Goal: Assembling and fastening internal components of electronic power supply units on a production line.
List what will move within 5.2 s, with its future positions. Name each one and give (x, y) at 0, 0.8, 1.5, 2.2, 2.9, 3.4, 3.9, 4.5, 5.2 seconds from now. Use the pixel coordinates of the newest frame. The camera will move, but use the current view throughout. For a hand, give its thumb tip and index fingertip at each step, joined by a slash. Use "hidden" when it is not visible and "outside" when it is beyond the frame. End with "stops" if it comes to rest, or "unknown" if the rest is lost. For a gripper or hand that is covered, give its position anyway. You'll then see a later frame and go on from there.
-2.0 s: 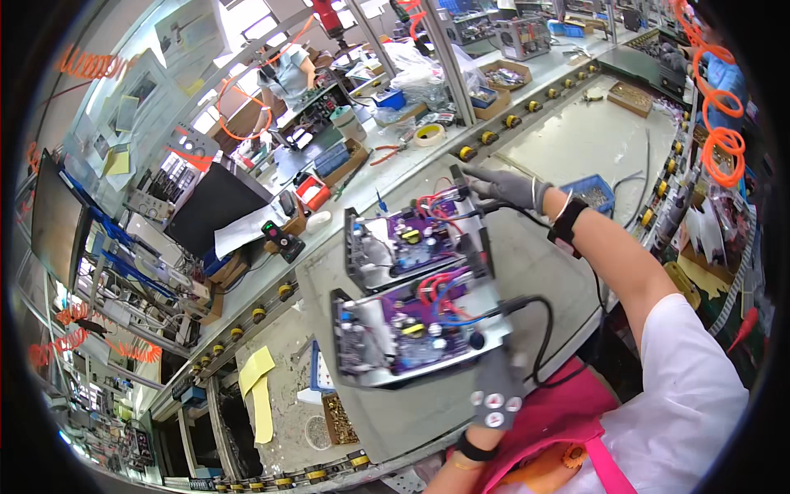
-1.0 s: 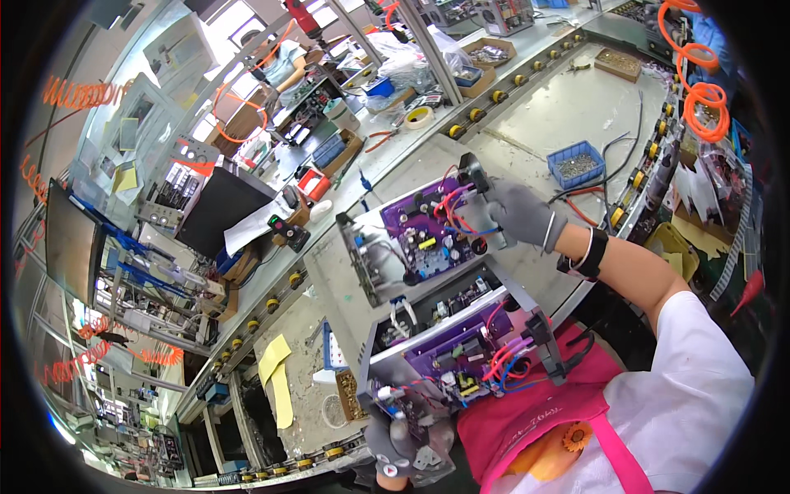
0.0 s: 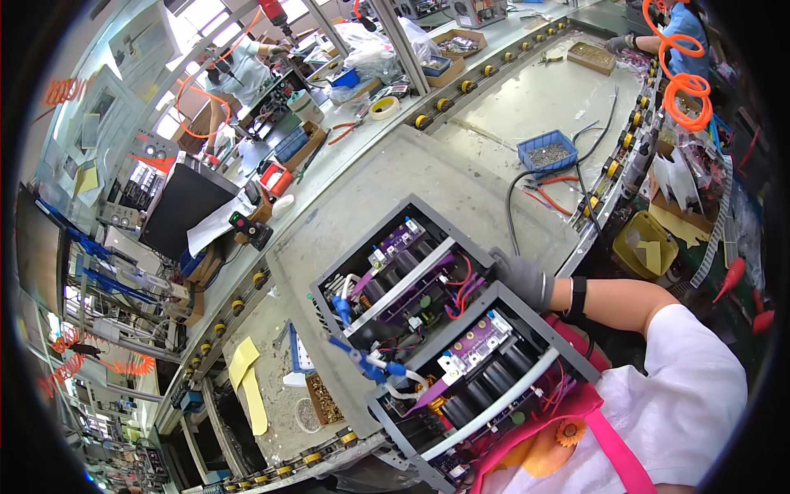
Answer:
open power supply unit: (488, 385) (468, 290) (468, 282) stops
open power supply unit: (401, 279) (371, 230) stops
pneumatic screwdriver: hidden hidden hidden (644, 165) (648, 159) (632, 173) (629, 185) (648, 378) (506, 478)
left hand: (474, 422)/(451, 407) (334, 404)/(332, 403) (309, 403)/(305, 403) (313, 385)/(310, 387) (299, 413)/(302, 419) (283, 418)/(286, 420) (285, 423)/(290, 427) (372, 399)/(383, 394) (420, 400)/(445, 393)
right hand: (482, 281)/(474, 252) (551, 243)/(531, 220) (622, 213)/(614, 192) (676, 182)/(685, 167) (641, 155)/(665, 141) (618, 172)/(640, 150) (611, 188)/(622, 171) (558, 333)/(586, 201) (527, 477)/(509, 419)

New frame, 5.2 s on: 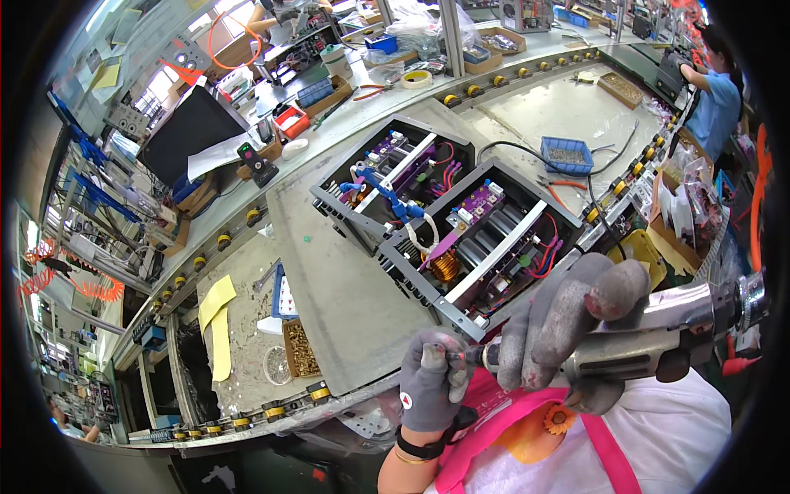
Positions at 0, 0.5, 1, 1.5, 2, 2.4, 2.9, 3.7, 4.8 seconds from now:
pneumatic screwdriver: (617, 346) (569, 234) (512, 175) (480, 174) (463, 207) (478, 153) (467, 158) (490, 212) (438, 189)
left hand: (427, 346)/(449, 346) (421, 328)/(409, 311) (463, 313)/(444, 291) (460, 314)/(444, 282) (473, 322)/(451, 288) (462, 310)/(439, 292) (390, 331)/(392, 313) (392, 321)/(412, 316) (466, 284)/(452, 276)
right hand: (567, 413)/(601, 295) (548, 286)/(528, 94) (463, 248)/(415, 147) (445, 261)/(401, 179) (425, 288)/(383, 217) (434, 234)/(393, 148) (449, 247)/(410, 142) (455, 284)/(429, 173) (492, 249)/(440, 121)

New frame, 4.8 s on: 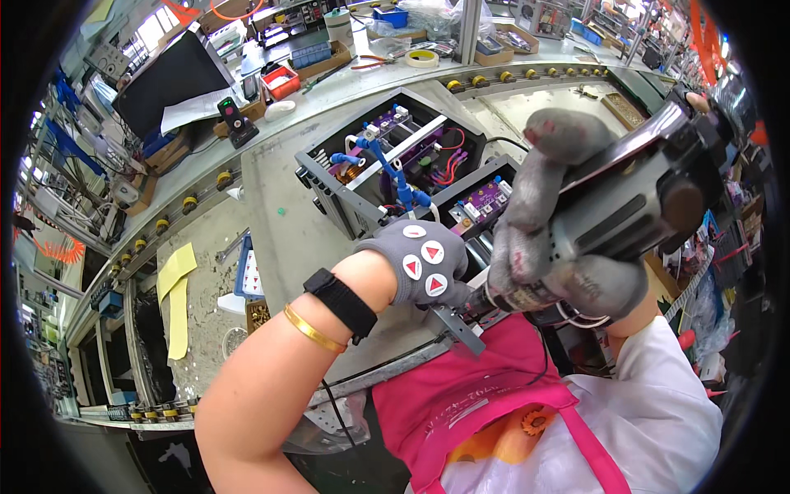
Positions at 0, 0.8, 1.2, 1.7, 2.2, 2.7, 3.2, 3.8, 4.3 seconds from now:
pneumatic screwdriver: (617, 210) (547, 214) (501, 207) outside (414, 40) (388, 28) (351, 43) (342, 72) (340, 81)
left hand: (463, 285)/(445, 274) (465, 245)/(474, 225) (443, 221)/(458, 186) (322, 211)/(332, 214) (299, 193)/(326, 197) (255, 193)/(310, 199) (358, 190)/(342, 172) (365, 185)/(356, 160) (360, 189)/(352, 161)
right hand: (571, 274)/(514, 102) (458, 289)/(425, 195) (431, 293)/(395, 203) (415, 5)/outside (335, 87)/(321, 19) (300, 71)/(295, 4) (318, 79)/(306, 46) (305, 122)/(291, 84) (304, 128)/(290, 89)

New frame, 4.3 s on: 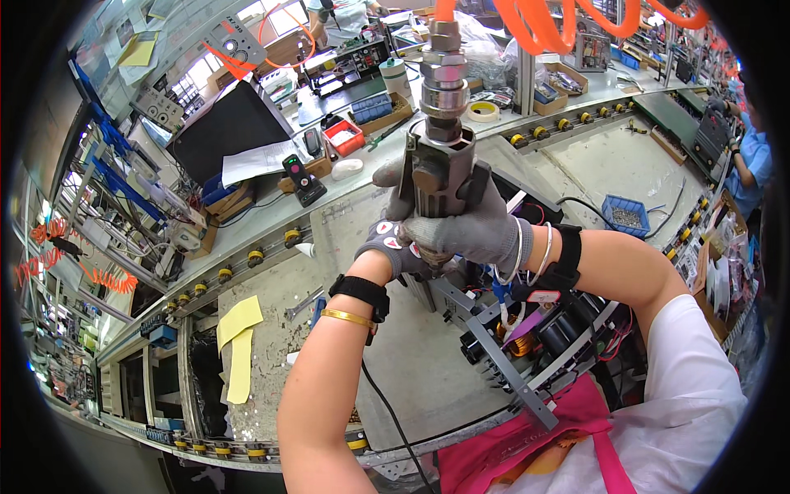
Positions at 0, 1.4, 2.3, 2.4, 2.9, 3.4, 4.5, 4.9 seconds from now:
pneumatic screwdriver: (438, 175) hidden (731, 343) (722, 346) (701, 376) (709, 387) (723, 216) (684, 199)
left hand: (445, 268)/(434, 235) (356, 402)/(339, 380) (322, 385)/(318, 384) (345, 392)/(341, 387) (502, 434)/(513, 422) (525, 426)/(539, 420) (580, 300)/(560, 300) (578, 309)/(562, 303)

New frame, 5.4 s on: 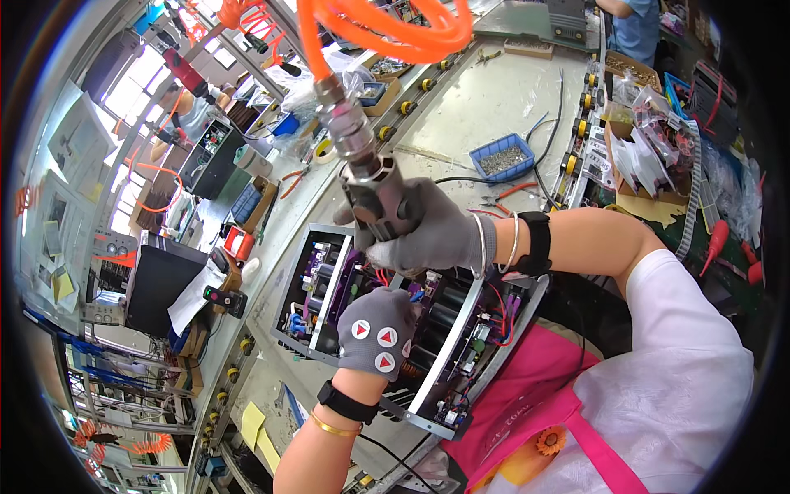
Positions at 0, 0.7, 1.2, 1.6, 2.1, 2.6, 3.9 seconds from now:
pneumatic screwdriver: (380, 204) (358, 224) (360, 227) (360, 182) (429, 174) (434, 196) (484, 146)
left hand: (417, 309)/(403, 314) (399, 298)/(389, 305) (392, 312)/(385, 303) (333, 301)/(337, 289) (334, 292)/(351, 281) (329, 295)/(350, 304) (374, 366)/(373, 329)
right hand: (373, 256)/(344, 219) (361, 264)/(345, 243) (359, 271)/(348, 242) (351, 244)/(332, 210) (384, 229)/(348, 154) (380, 245)/(357, 175) (468, 164)/(419, 95)

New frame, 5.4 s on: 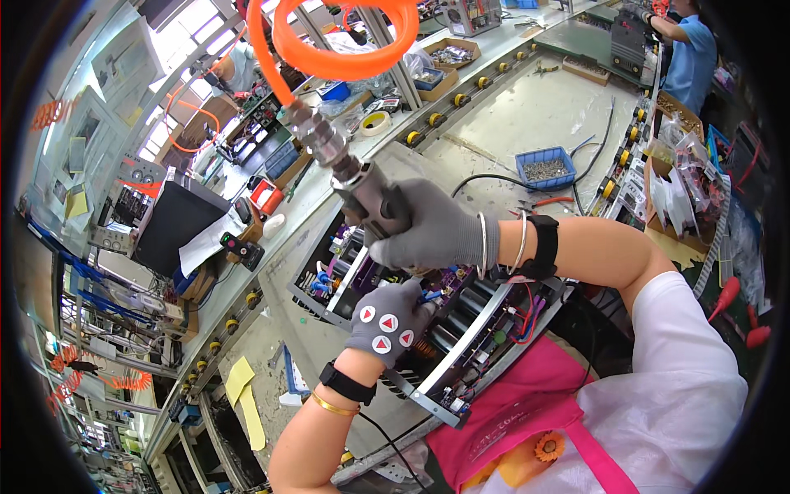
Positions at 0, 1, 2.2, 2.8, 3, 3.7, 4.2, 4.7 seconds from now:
pneumatic screwdriver: (377, 204) (383, 203) (297, 150) (292, 105) (314, 86) (357, 110) (326, 148) (312, 140)
left hand: (429, 304)/(414, 298) (399, 297)/(390, 292) (278, 268)/(304, 266) (249, 265)/(258, 251) (322, 280)/(322, 254) (332, 216)/(333, 228) (342, 232)/(337, 241) (340, 237)/(334, 243)
right hand: (376, 252)/(363, 225) (377, 254)/(358, 226) (261, 210)/(230, 141) (257, 155)/(227, 90) (289, 119)/(260, 73) (328, 140)/(311, 105) (315, 180)/(301, 153) (304, 168)/(302, 154)

